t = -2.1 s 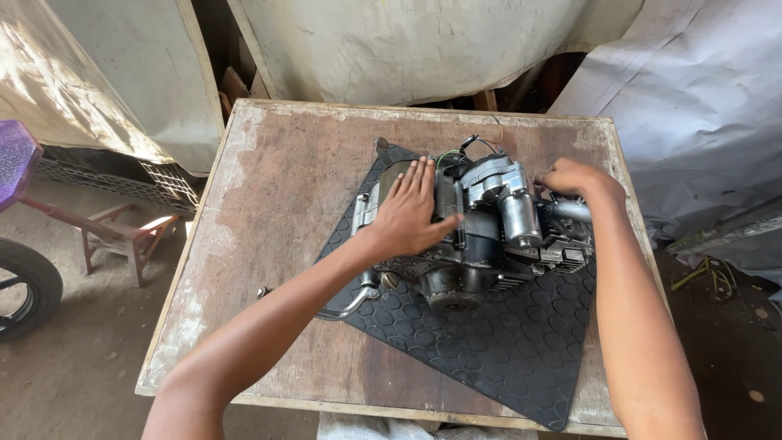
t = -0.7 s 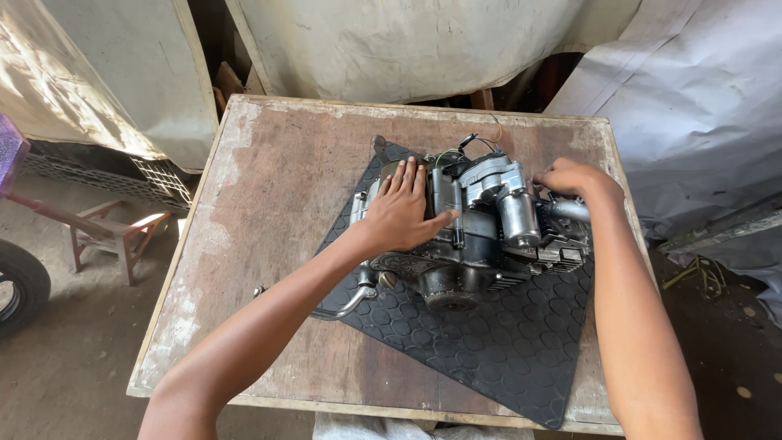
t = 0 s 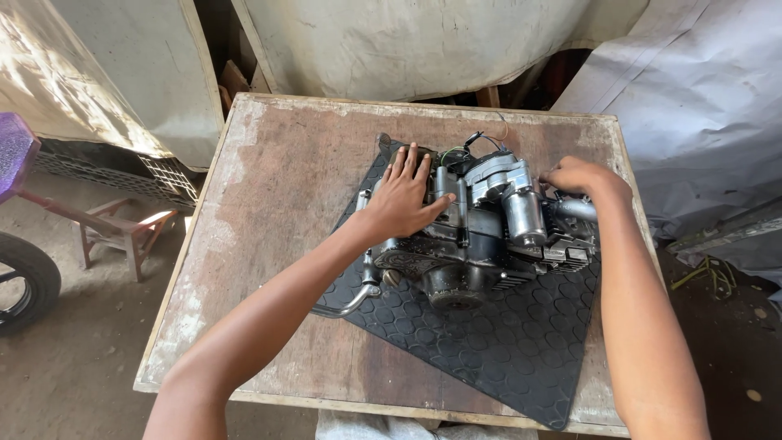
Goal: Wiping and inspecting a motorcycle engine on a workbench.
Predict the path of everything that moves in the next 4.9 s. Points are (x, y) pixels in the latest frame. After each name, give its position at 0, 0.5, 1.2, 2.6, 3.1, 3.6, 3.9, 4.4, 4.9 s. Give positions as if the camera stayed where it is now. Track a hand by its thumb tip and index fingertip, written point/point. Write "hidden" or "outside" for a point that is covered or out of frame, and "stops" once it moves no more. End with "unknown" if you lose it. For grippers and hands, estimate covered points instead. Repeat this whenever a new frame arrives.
dark olive wiping cloth: (406, 175) (406, 172) (413, 181) (409, 177) (401, 187) (401, 182) (408, 180) (415, 187) (408, 173)
left hand: (452, 199)/(424, 156) (449, 190)/(416, 145) (474, 222)/(435, 170) (463, 194)/(426, 154) (458, 201)/(417, 160) (455, 196)/(416, 157) (461, 194)/(425, 153) (468, 202)/(426, 161) (402, 172)/(406, 156)

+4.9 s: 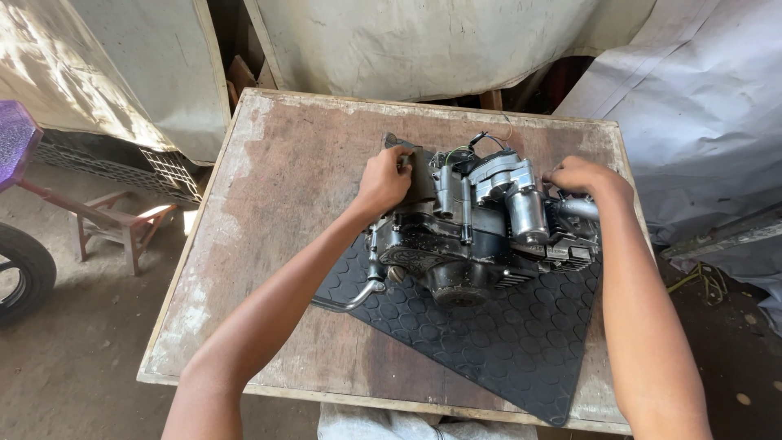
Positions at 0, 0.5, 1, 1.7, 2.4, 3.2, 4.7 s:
dark olive wiping cloth: (415, 170) (414, 169) (420, 162) (419, 158) (414, 160) (414, 153) (411, 181)
left hand: (409, 168)/(413, 153) (401, 181)/(398, 178) (410, 178)/(407, 171) (412, 174)/(407, 153) (413, 163)/(405, 156) (412, 155)/(400, 152) (465, 217)/(429, 166)
right hand: (556, 179)/(559, 190) (561, 179)/(573, 182) (552, 176)/(565, 184) (552, 178)/(555, 187) (556, 176)/(556, 189) (549, 175)/(561, 182) (553, 182)/(557, 189)

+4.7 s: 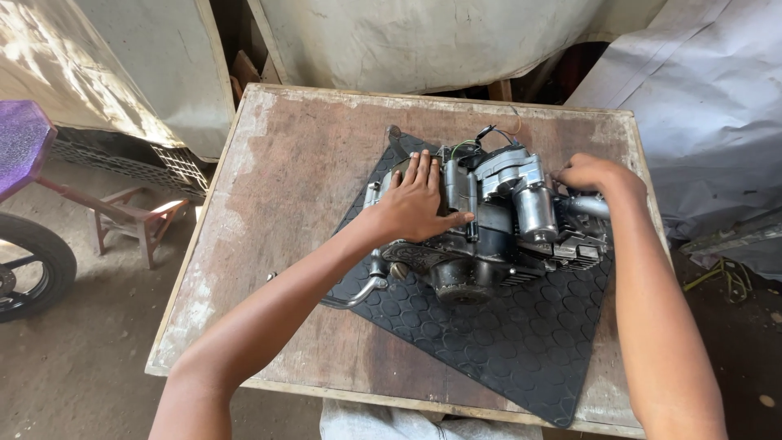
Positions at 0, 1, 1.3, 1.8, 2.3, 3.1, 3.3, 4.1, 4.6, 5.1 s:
dark olive wiping cloth: (415, 178) (422, 184) (413, 169) (416, 168) (421, 167) (449, 185) (443, 177) stops
left hand: (470, 216)/(434, 163) (482, 204)/(440, 159) (458, 174)/(415, 145) (458, 178)/(420, 143) (459, 185)/(430, 147) (493, 226)/(472, 169) (474, 200)/(445, 157) (466, 205)/(432, 150) stops
right hand: (564, 178)/(569, 184) (560, 175)/(567, 185) (560, 176)/(568, 184) (562, 175)/(565, 184) (561, 173)/(567, 181) (556, 174)/(563, 189) (558, 175)/(564, 190) (548, 178)/(569, 184) (550, 179)/(570, 186) (556, 172)/(559, 186)

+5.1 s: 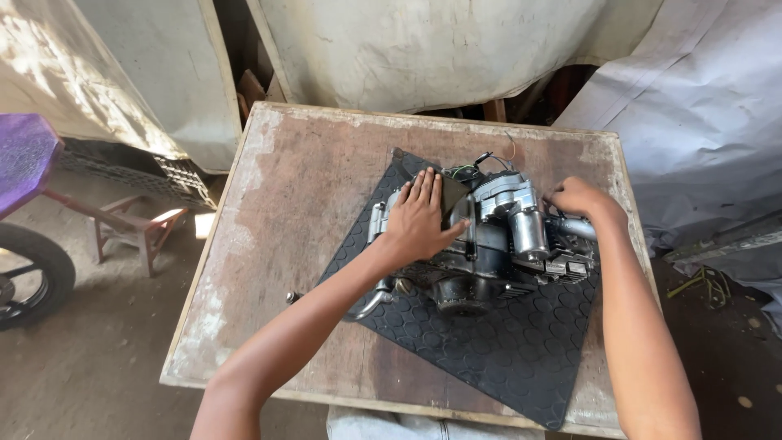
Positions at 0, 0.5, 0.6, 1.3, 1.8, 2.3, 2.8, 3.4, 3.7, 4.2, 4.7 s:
dark olive wiping cloth: (442, 196) (440, 205) (447, 203) (468, 217) (469, 215) (477, 217) (476, 217) (464, 220) (475, 216) (481, 223) (493, 227)
left hand: (467, 225)/(435, 176) (439, 208)/(426, 193) (439, 197)/(433, 187) (440, 213)/(438, 203) (451, 225)/(447, 183) (462, 222)/(459, 189) (459, 222)/(456, 189) (434, 231)/(442, 183) (418, 209)/(424, 182) (402, 216)/(410, 198) (383, 220)/(399, 199)
right hand: (548, 194)/(551, 206) (548, 188)/(553, 191) (552, 188)/(555, 193) (559, 183)/(572, 178) (558, 201)/(563, 211) (549, 201)/(554, 207) (550, 189)/(549, 191) (440, 222)/(452, 192) (437, 214)/(455, 183) (434, 232)/(458, 192) (439, 249)/(463, 204)

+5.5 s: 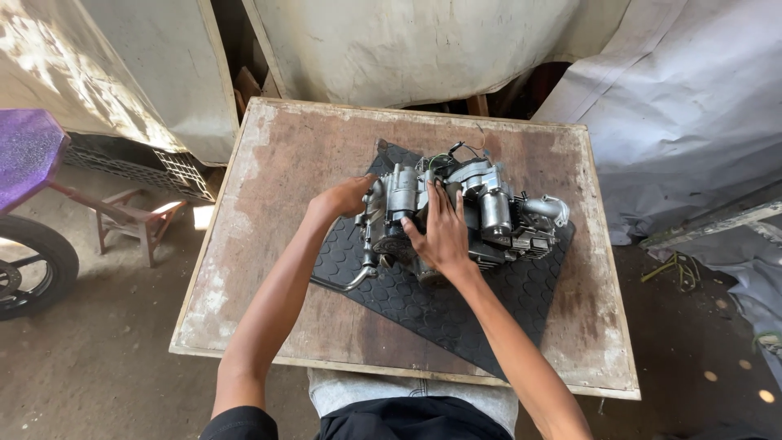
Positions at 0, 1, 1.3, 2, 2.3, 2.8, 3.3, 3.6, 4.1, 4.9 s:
dark olive wiping cloth: (448, 202) (444, 188) (446, 206) (446, 201) (466, 236) (467, 235) (469, 230) (456, 188) (429, 197) (435, 193)
left hand: (356, 205)/(373, 175) (356, 201)/(377, 181) (365, 199)/(377, 181) (367, 204)/(374, 180) (369, 202)/(373, 178) (411, 189)/(398, 162) (411, 168)/(395, 162) (406, 167)/(398, 164) (388, 165)/(393, 169) (389, 166)/(395, 173)
right hand: (401, 219)/(427, 182) (403, 200)/(428, 166) (405, 220)/(429, 185) (410, 211)/(426, 180) (436, 250)/(449, 215) (439, 245)/(444, 217) (448, 240)/(457, 214) (472, 179)/(471, 153) (410, 228)/(432, 194) (402, 212)/(425, 185)

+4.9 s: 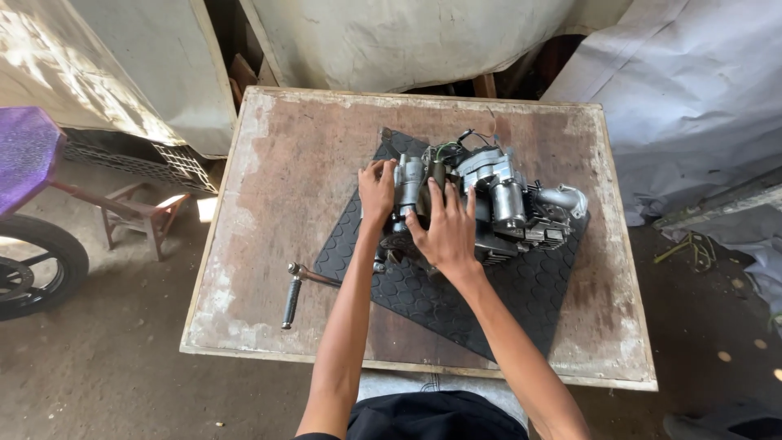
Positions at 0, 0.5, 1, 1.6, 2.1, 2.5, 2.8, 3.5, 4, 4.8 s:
dark olive wiping cloth: (441, 189) (437, 181) (434, 173) (435, 182) (437, 186) (436, 178) (436, 186) (440, 197) (445, 177) (435, 242)
right hand: (408, 211)/(431, 181) (410, 204)/(431, 170) (406, 191)/(429, 161) (411, 197)/(429, 161) (413, 199)/(430, 164) (409, 196)/(429, 160) (406, 212)/(424, 173) (410, 220)/(427, 180) (405, 195)/(436, 155) (433, 240)/(423, 212)

